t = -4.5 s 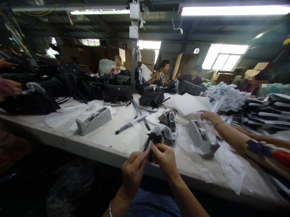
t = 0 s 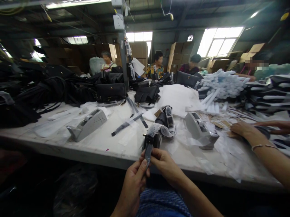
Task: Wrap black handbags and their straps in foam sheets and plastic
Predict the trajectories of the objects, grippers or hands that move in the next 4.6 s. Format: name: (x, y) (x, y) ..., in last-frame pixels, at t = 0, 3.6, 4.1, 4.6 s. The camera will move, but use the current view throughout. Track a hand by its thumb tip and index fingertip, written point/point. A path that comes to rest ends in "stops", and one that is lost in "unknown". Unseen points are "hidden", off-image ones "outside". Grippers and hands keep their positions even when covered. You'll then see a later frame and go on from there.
black handbag with gold clasp and open flap: hidden hidden (157, 77) (142, 86)
left hand: (147, 159)/(148, 173) outside (203, 88)/(203, 91) (148, 97)/(147, 102)
right hand: (145, 156)/(140, 155) (234, 120)/(232, 121) (257, 109)/(252, 118) (239, 106)/(234, 111)

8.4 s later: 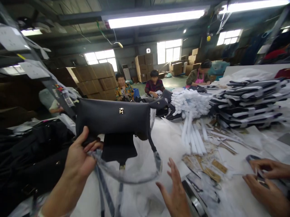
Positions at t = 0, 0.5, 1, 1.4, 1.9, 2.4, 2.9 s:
black handbag with gold clasp and open flap: (114, 119) hidden hidden outside hidden hidden outside

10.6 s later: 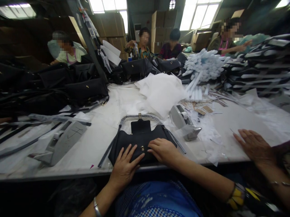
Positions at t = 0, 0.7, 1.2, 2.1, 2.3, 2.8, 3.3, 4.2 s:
white foam sheet: hidden hidden hidden (148, 95) (135, 136) (138, 141) (135, 144) (138, 148)
right hand: (149, 153)/(148, 149) (137, 127)/(142, 131) (140, 129)/(138, 128) (160, 106)/(151, 104) (164, 131)/(155, 137) (137, 154)/(149, 147) (155, 159)/(138, 152) (142, 154)/(136, 145)

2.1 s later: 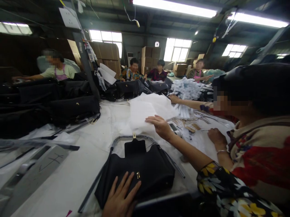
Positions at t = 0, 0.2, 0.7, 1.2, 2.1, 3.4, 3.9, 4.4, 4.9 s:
white foam sheet: (143, 115) (130, 160) (133, 168) (130, 171) (133, 176) (137, 171) stops
left hand: (130, 195)/(141, 182) (130, 197)/(140, 183) (133, 198)/(140, 185) (133, 200)/(138, 185) (132, 203)/(135, 188) (137, 182)/(136, 166) (137, 182)/(136, 166) (137, 182)/(137, 169) (136, 188)/(138, 169)
right hand: (155, 125)/(147, 124) (161, 152)/(152, 161) (134, 185)/(146, 173) (154, 189)/(135, 182) (138, 185)/(132, 172) (144, 175)/(138, 174) (144, 177)/(137, 176) (144, 177)/(138, 180) (145, 176)/(138, 164)

